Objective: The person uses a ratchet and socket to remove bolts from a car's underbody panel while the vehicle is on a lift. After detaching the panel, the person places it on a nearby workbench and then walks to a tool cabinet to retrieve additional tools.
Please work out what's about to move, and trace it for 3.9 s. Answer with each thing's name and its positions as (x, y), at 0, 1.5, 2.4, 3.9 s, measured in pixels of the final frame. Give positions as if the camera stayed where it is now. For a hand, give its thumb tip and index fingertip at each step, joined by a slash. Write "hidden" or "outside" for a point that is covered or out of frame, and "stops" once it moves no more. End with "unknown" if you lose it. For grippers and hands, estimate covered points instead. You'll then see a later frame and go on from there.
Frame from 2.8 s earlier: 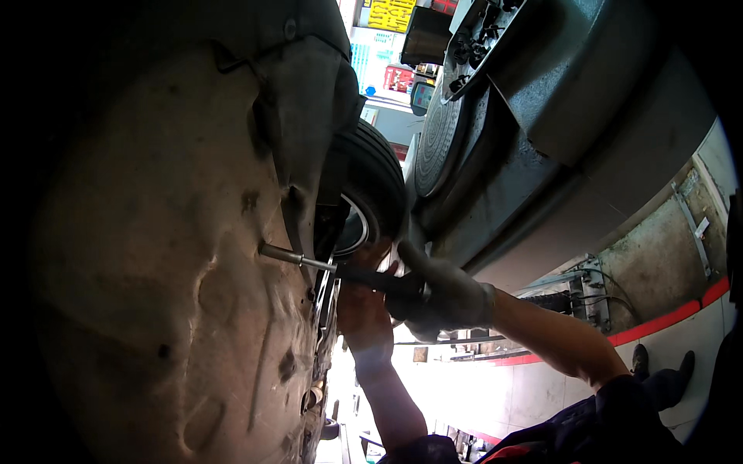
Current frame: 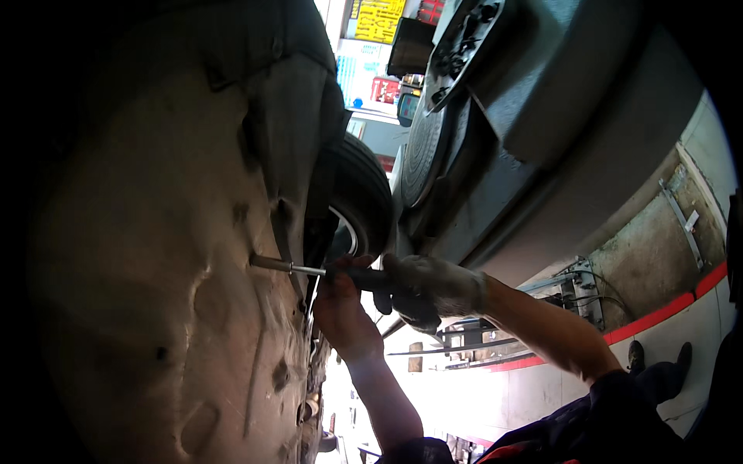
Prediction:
ratchet with black-handled socket extension: (362, 278) (340, 291) (350, 252) (396, 351)
left hand: (333, 276)/(345, 261) (326, 286)/(357, 263) (343, 207)/(356, 212) (385, 341)/(383, 333)
right hand: (383, 278)/(379, 311) (374, 321)/(367, 267) (360, 328)/(360, 322) (404, 367)/(387, 348)

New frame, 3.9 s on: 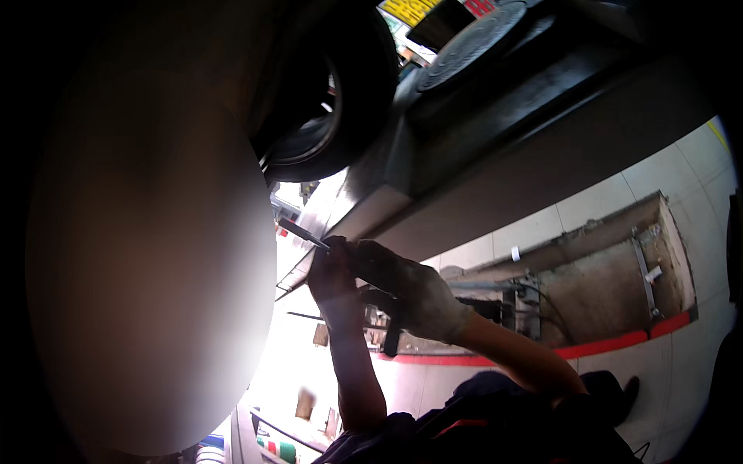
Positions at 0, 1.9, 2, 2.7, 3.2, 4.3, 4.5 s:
ratchet with black-handled socket extension: (358, 262) (267, 286) (269, 281) (266, 296) (260, 315) (284, 306) (285, 388)
left hand: (340, 248)/(340, 235) (255, 295)/(272, 284) (258, 290)/(275, 277) (260, 302)/(277, 304) (262, 311)/(280, 308) (288, 298)/(271, 307) (273, 355)/(263, 315)
right hand: (366, 289)/(353, 245) (288, 297)/(291, 301) (291, 296)/(295, 296) (306, 311)/(313, 285) (295, 325)/(308, 307) (318, 377)/(320, 379) (472, 389)/(491, 374)

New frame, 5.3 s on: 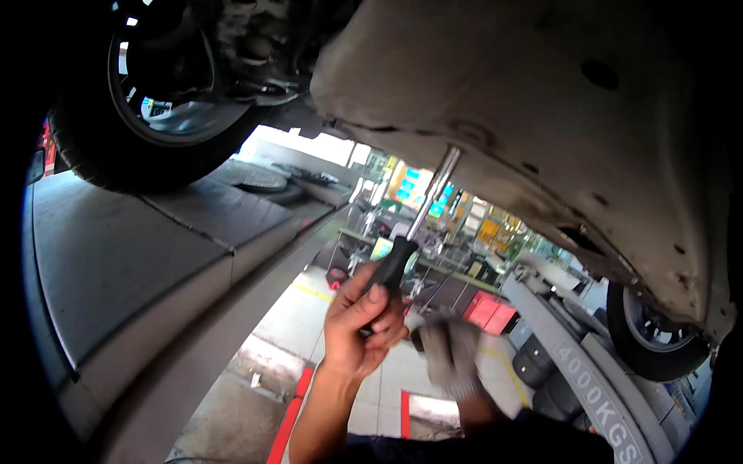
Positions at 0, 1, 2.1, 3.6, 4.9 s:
ratchet with black-handled socket extension: (397, 260) (485, 347) (521, 314) (500, 308) (451, 305)
left hand: (389, 289)/(406, 258) (464, 361)/(488, 345) (514, 332)/(519, 311) (533, 298)/(505, 305) (487, 279)/(451, 285)
right hand: (405, 329)/(411, 325) (469, 403)/(471, 395) (519, 353)/(508, 348) (488, 320)/(450, 347) (451, 332)/(409, 346)

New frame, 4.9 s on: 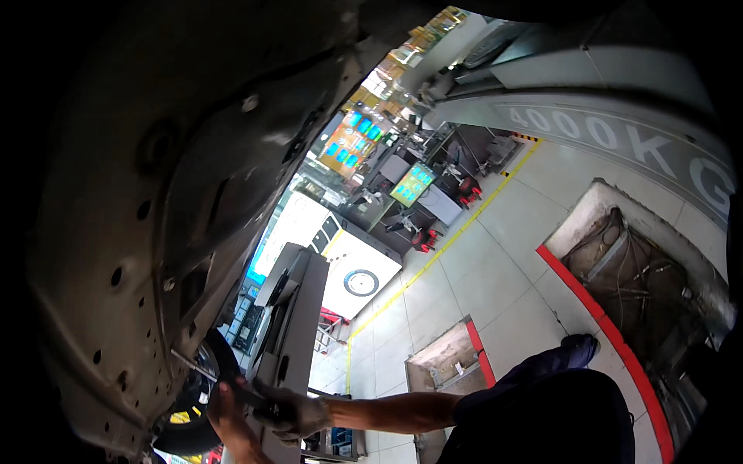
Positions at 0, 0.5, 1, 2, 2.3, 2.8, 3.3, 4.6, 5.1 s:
ratchet with black-handled socket extension: (241, 392) (232, 403) (360, 366) (460, 367) (466, 373) (473, 353) (451, 354) (491, 313) hidden
left hand: (219, 387)/(232, 388) (204, 399)/(222, 397) (351, 354)/(356, 351) (453, 367)/(457, 366) (463, 370)/(465, 378) (460, 358)/(467, 371) (450, 364)/(460, 375) (489, 318)/(501, 327) (520, 284)/(535, 294)
right hand: (251, 402)/(248, 421) (258, 428)/(261, 427) (373, 379)/(370, 363) (463, 361)/(459, 369) (468, 371)/(464, 372) (470, 345)/(469, 349) (446, 335)/(450, 341) (487, 295)/(497, 295) (503, 277)/(514, 274)

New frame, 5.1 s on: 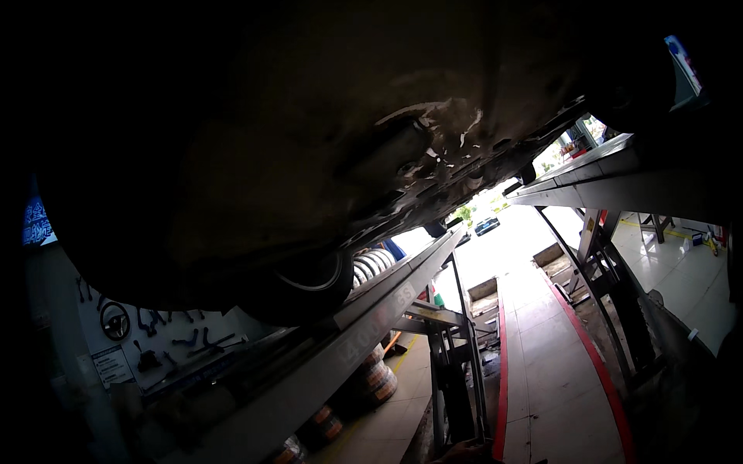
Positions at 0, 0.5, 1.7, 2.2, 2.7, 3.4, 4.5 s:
ratchet with black-handled socket extension: hidden hidden hidden hidden outside (202, 383) (181, 400)
dirty grey work glove: hidden hidden (186, 439) (186, 439) (186, 439) (244, 445) outside
left hand: (490, 443)/(491, 444) (473, 460)/(475, 457) outside outside outside (185, 433)/(183, 420) outside
right hand: (499, 460)/(487, 458) outside/(477, 463) outside outside outside (210, 396)/(221, 385) (203, 386)/(211, 385)

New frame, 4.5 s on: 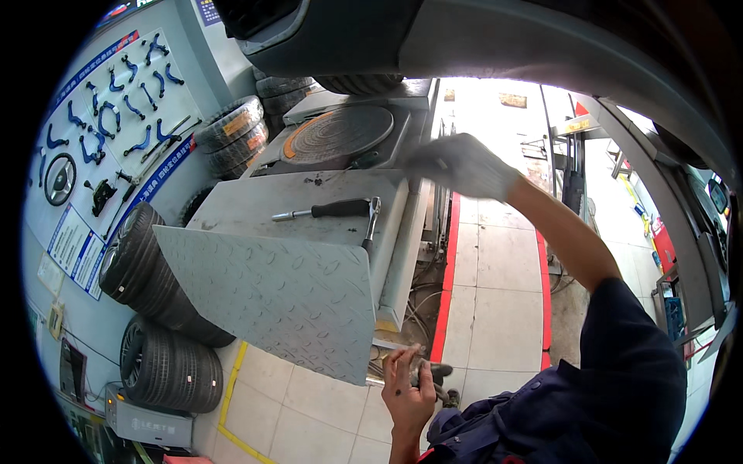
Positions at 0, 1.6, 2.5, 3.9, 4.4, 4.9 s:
dirty grey work glove: (431, 377) hidden hidden hidden hidden (679, 417)
left hand: (427, 360)/(416, 346) outside/(629, 462) (691, 388)/(690, 386) (656, 426)/(655, 420) (645, 432)/(643, 429) unknown

